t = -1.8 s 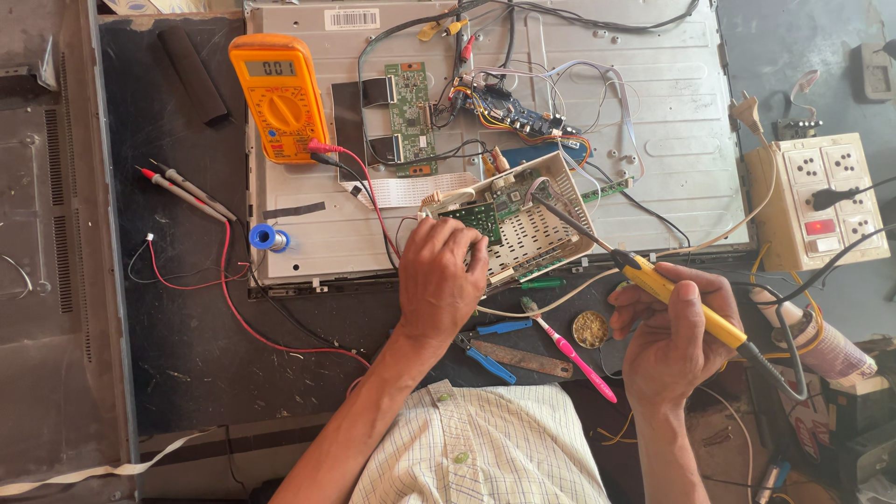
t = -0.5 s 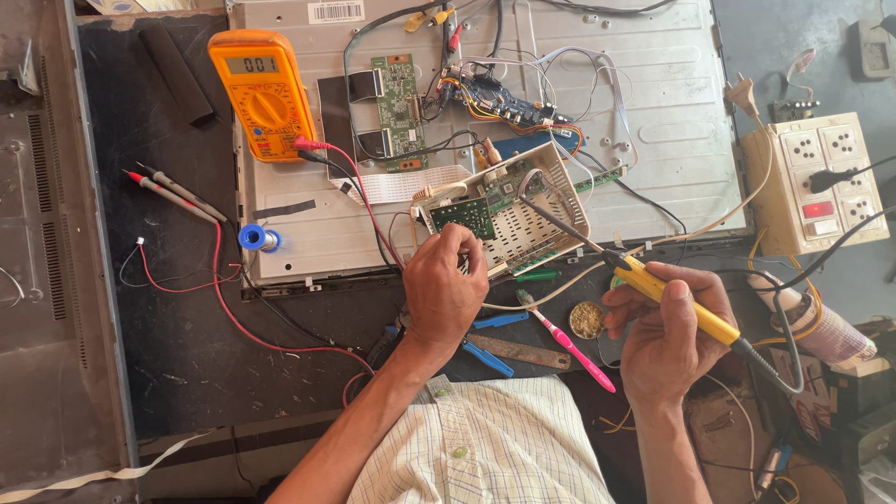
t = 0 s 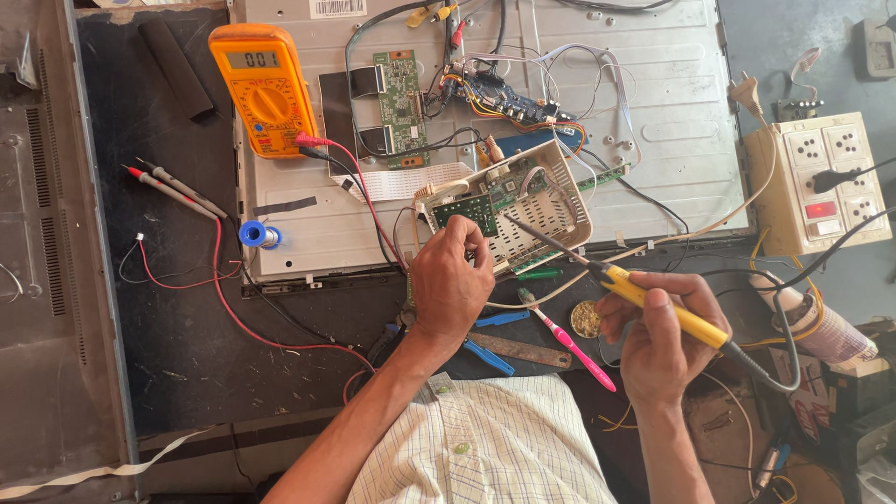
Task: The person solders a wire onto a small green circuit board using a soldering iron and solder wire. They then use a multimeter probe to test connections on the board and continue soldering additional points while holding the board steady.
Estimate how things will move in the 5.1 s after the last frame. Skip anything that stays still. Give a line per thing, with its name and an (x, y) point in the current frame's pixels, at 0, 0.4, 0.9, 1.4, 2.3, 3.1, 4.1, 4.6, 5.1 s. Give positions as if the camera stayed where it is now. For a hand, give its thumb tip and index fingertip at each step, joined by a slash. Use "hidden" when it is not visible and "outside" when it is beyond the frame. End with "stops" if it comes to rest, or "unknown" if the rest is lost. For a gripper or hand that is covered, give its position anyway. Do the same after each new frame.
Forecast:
yellow soldering iron: (651, 300) (641, 301) (625, 304) (622, 303) (615, 302) (627, 306) (639, 305) (654, 311) (658, 311)
left hand: (484, 242)/(473, 240) (481, 243)/(474, 241) (481, 243)/(473, 240) (486, 240)/(473, 242) (485, 238)/(473, 242) (485, 238)/(473, 242) (489, 238)/(471, 242) (389, 248)/(374, 245) (418, 340)/(432, 325)
right hand: (658, 291)/(638, 282) (643, 293)/(626, 283) (625, 290)/(609, 283) (622, 291)/(608, 283) (609, 291)/(598, 282) (621, 296)/(610, 284) (637, 296)/(625, 285) (652, 299)/(637, 293) (659, 303)/(642, 295)

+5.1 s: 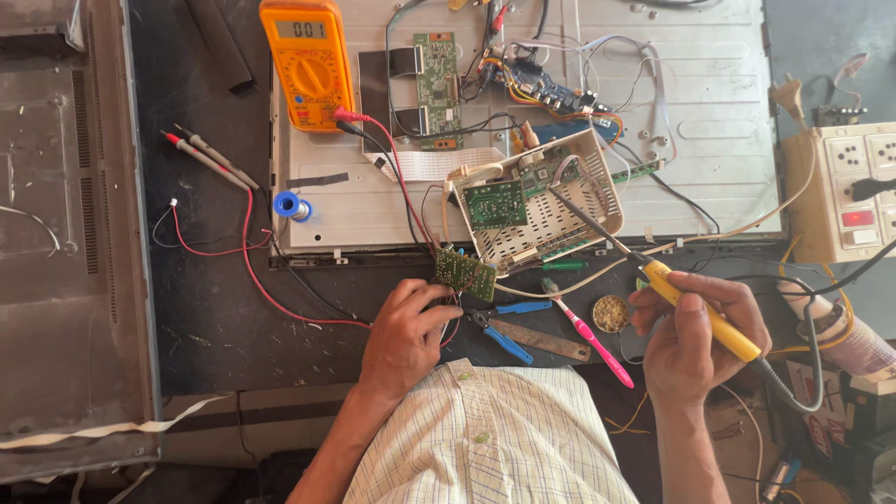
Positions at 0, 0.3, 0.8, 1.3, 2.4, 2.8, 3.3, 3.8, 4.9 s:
yellow soldering iron: (692, 304) (695, 313) (692, 309) (693, 315) (662, 324) (642, 318) stops
metal tweezers: (442, 330) (442, 331) (466, 290) hidden (460, 196) stops
left hand: (440, 322)/(455, 308) (433, 324)/(455, 304) (496, 283)/(493, 261) (507, 243)/(511, 228) (509, 227)/(505, 231) stops
right hand: (694, 295)/(674, 288) (696, 303)/(677, 295) (692, 299)/(673, 290) (696, 304)/(674, 295) (656, 311)/(652, 298) (634, 309)/(631, 291) (633, 306)/(627, 288) (627, 305)/(623, 287) (633, 309)/(628, 289)

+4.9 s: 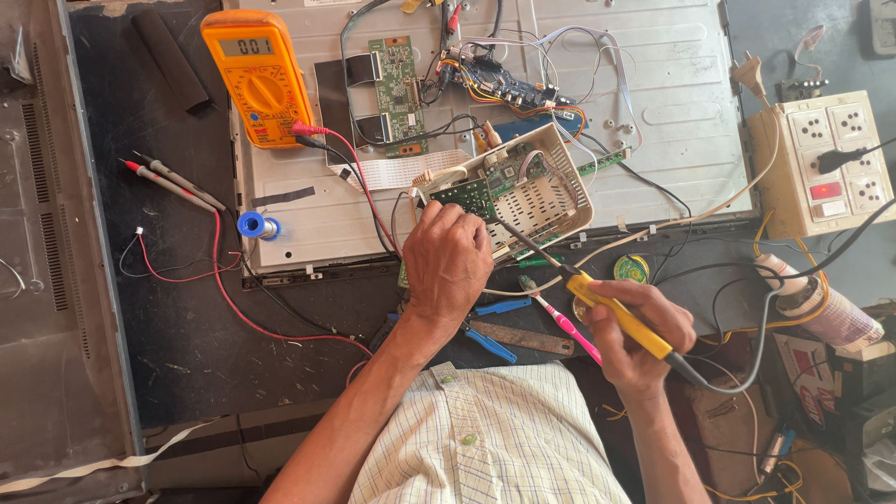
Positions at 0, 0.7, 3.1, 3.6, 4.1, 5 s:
yellow soldering iron: (612, 309) (718, 302) hidden hidden hidden hidden
small green circuit board: hidden hidden (439, 279) (444, 278) (485, 227) (475, 240)
metal tweezers: (421, 199) hidden hidden hidden hidden (436, 323)
left hand: (479, 225)/(474, 235) (476, 225)/(474, 232) (436, 308)/(436, 249) (449, 303)/(444, 248) (496, 251)/(478, 194) (407, 311)/(399, 281)
right hand: (606, 302)/(600, 283) (719, 290)/(705, 279) unknown

